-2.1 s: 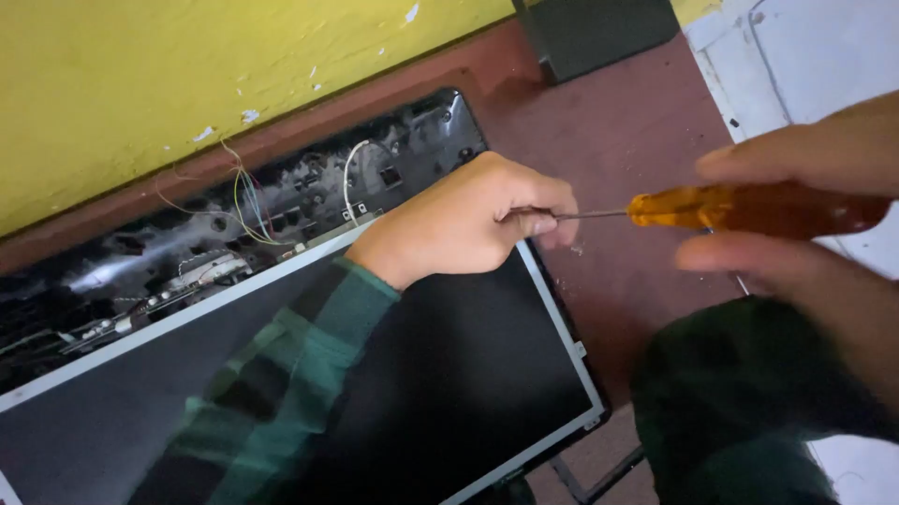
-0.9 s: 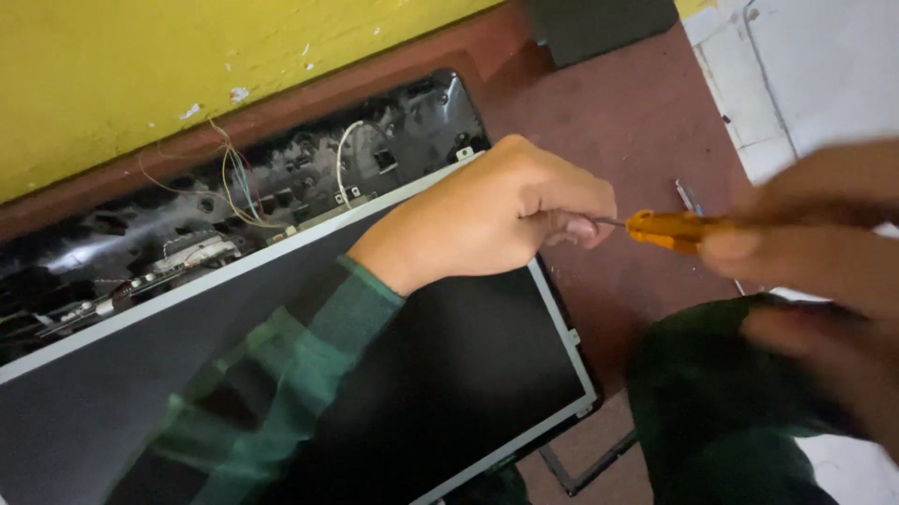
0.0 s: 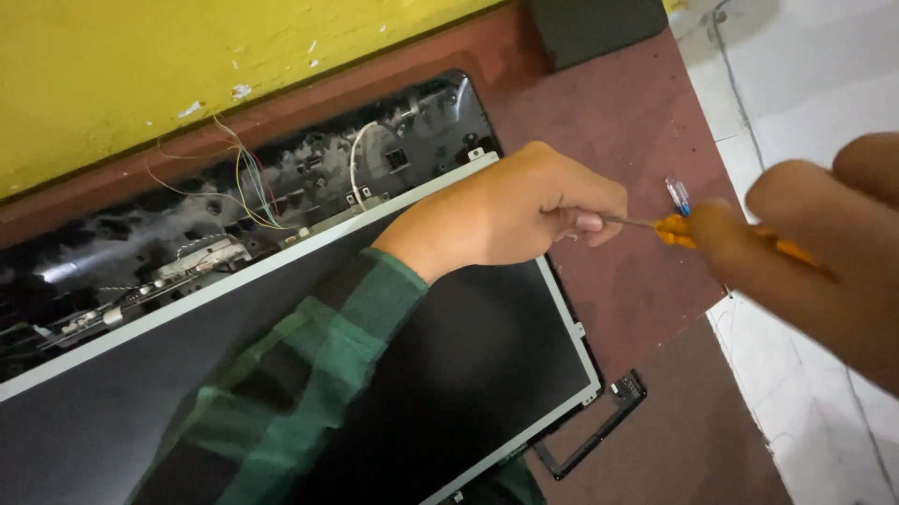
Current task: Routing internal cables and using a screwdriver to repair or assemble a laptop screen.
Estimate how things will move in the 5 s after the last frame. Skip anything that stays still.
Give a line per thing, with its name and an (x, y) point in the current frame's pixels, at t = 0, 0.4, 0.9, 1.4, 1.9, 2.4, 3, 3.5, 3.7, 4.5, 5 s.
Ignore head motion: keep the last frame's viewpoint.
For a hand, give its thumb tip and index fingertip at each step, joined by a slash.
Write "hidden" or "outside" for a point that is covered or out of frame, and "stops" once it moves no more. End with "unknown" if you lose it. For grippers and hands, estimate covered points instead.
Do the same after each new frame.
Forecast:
orange-handled screwdriver: (698, 217) (705, 224) (713, 200) (704, 211) (694, 201) (686, 175) (722, 216) (426, 284) (228, 391) (259, 294) (283, 296)
left hand: (568, 205)/(573, 237) (577, 207)/(580, 239) (568, 204)/(570, 231) (574, 208)/(562, 235) (580, 198)/(568, 225) (600, 205)/(586, 231) (510, 215)/(544, 175) (437, 405)/(418, 346) (416, 404)/(417, 369) (342, 355)/(349, 328) (68, 430)/outside

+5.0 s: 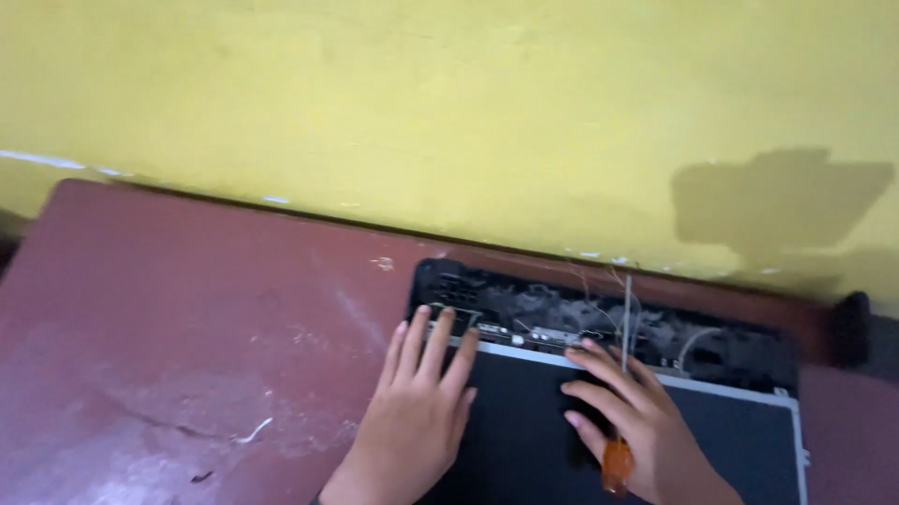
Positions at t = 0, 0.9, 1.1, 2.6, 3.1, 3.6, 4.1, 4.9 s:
orange-handled screwdriver: (622, 400) (634, 394) (630, 382) (669, 397) (667, 392) (671, 387) (670, 385) (666, 364)
bundle of thin colored wires: (611, 311) (611, 311) (611, 311) (594, 314) (537, 333) (586, 349) (569, 348) (582, 355)
left hand: (472, 391)/(477, 333) (481, 381)/(482, 326) (483, 378)/(480, 324) (637, 280)/(615, 235) (576, 257)/(551, 186) (636, 289)/(641, 298) (582, 327)/(614, 320) (575, 445)/(607, 352)
right hand: (572, 414)/(558, 391) (584, 408)/(575, 384) (582, 403)/(573, 388) (643, 418)/(649, 415) (637, 416)/(641, 415) (641, 414)/(646, 415) (641, 413)/(645, 410) (623, 386)/(615, 369)

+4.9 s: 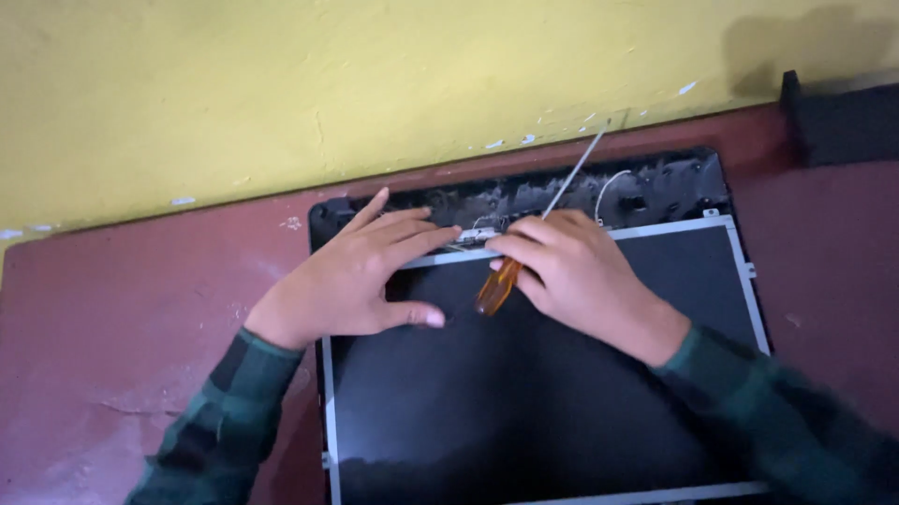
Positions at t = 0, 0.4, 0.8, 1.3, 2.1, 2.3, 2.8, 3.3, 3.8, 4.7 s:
orange-handled screwdriver: (539, 224) (528, 201) (538, 205) (527, 205) (525, 212) (529, 197) (738, 161) (865, 279) (816, 334) (826, 336)
bundle of thin colored wires: (464, 244) (457, 227) (468, 211) (462, 225) (467, 213) (478, 219) (479, 228) (465, 224) (475, 224) (444, 230)
left hand: (445, 327)/(461, 231) (424, 277)/(432, 235) (419, 239)/(417, 248) (443, 272)/(444, 228) (438, 228)/(430, 211) (444, 222)/(438, 217) (430, 215)/(437, 186) (362, 194)/(387, 181) (409, 213)/(424, 221) (426, 258)/(426, 249)
right hand: (503, 260)/(491, 246) (513, 230)/(505, 221) (512, 222)/(499, 207) (508, 236)/(498, 229) (501, 226)/(486, 212) (505, 210)/(491, 195) (692, 160)/(701, 131) (835, 275)/(880, 310) (760, 273)/(798, 270) (475, 241)/(462, 229)

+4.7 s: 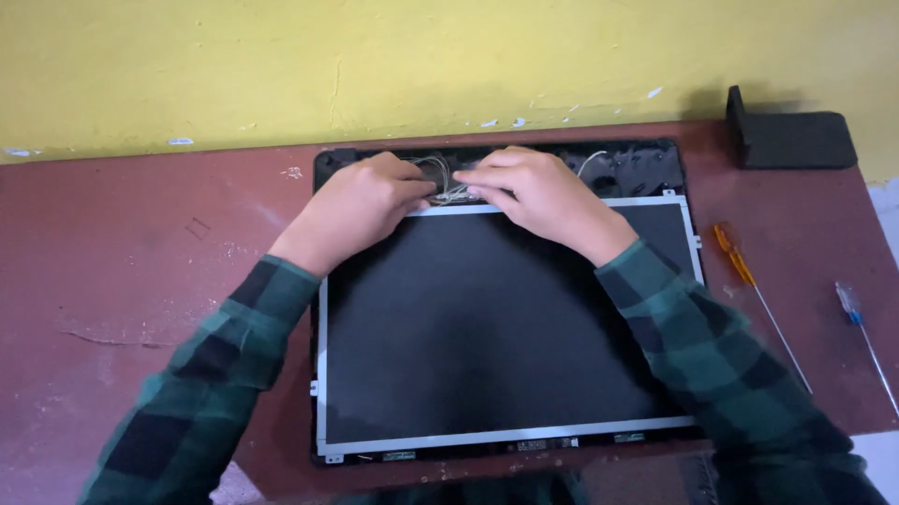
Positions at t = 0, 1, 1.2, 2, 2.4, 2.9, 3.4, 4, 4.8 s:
bundle of thin colored wires: (442, 182) (461, 176) (460, 178) (498, 155) (497, 153) (507, 150) (499, 159) (490, 173) (475, 178)
left hand: (424, 205)/(424, 198) (407, 175)/(403, 191) (404, 171)/(404, 189) (459, 184)/(464, 154) (476, 174)/(464, 106) (465, 197)/(469, 146) (453, 169)/(448, 180) (427, 176)/(418, 191) (397, 177)/(403, 179)
right hand: (473, 189)/(460, 180) (512, 175)/(503, 173) (516, 177)/(508, 170) (532, 155)/(515, 140) (516, 178)/(511, 123) (528, 156)/(522, 160) (547, 163)/(543, 163) (539, 172)/(537, 165) (548, 180)/(547, 189)

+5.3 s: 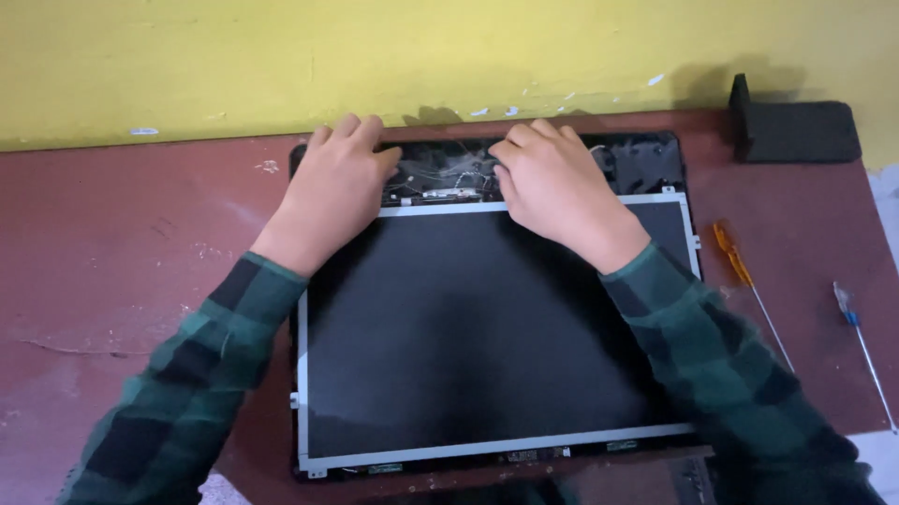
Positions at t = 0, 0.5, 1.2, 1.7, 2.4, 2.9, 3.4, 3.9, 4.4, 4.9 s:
bundle of thin colored wires: (442, 173) (425, 153) (391, 149) (413, 131) (407, 150) (441, 124) (475, 170) (516, 133) (531, 142) (549, 167)
left hand: (387, 175)/(387, 162) (375, 153)/(378, 145) (364, 159)/(371, 155) (400, 129)/(417, 125) (349, 163)/(362, 130) (420, 148)/(429, 156) (417, 148)/(417, 168) (435, 150)/(444, 152) (438, 193)/(442, 187) (445, 212)/(448, 200)
right hand: (500, 172)/(508, 170) (471, 165)/(475, 170) (416, 160)/(409, 138) (415, 161)/(397, 95) (420, 171)/(406, 161) (437, 127)/(426, 120) (465, 126)/(434, 113) (461, 173)/(465, 173) (486, 139)/(484, 153) (519, 182)/(513, 201)

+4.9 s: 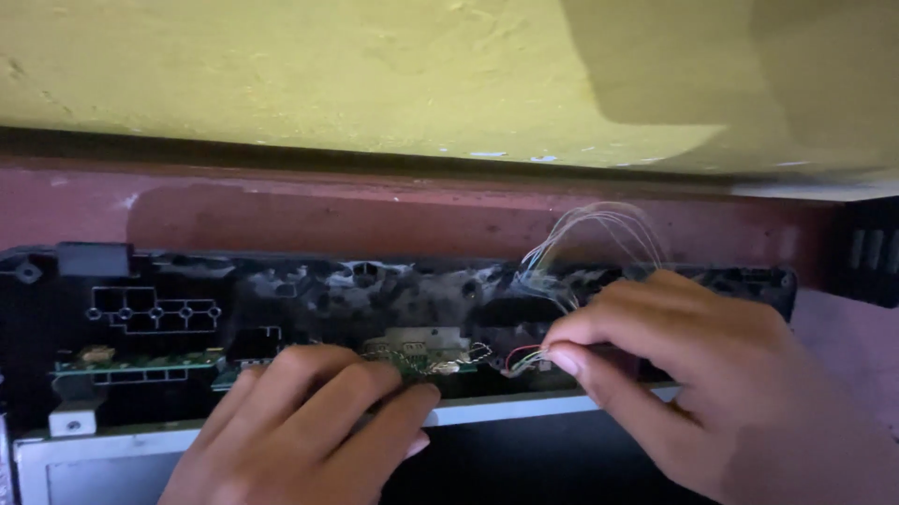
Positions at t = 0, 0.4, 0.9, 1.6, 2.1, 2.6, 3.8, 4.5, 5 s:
laptop screen assembly: (407, 456) (407, 456) (407, 456) (407, 456) (407, 456) (407, 456) (480, 468) outside outside
bundle of thin colored wires: (583, 245) (593, 242) (590, 250) (589, 244) (581, 245) (605, 265) (579, 387) stops
left hand: (426, 426)/(434, 399) (423, 424)/(435, 391) (425, 424)/(441, 391) (432, 406)/(437, 389) (428, 428)/(433, 405) (473, 468)/(488, 424) outside outside outside
right hand: (567, 358)/(541, 361) (587, 352)/(534, 317) (604, 358)/(532, 312) (560, 414)/(505, 381) (527, 427)/(509, 381) (550, 398)/(531, 412) (796, 321)/(772, 273) (757, 276)/(746, 249) (797, 309)/(789, 288)

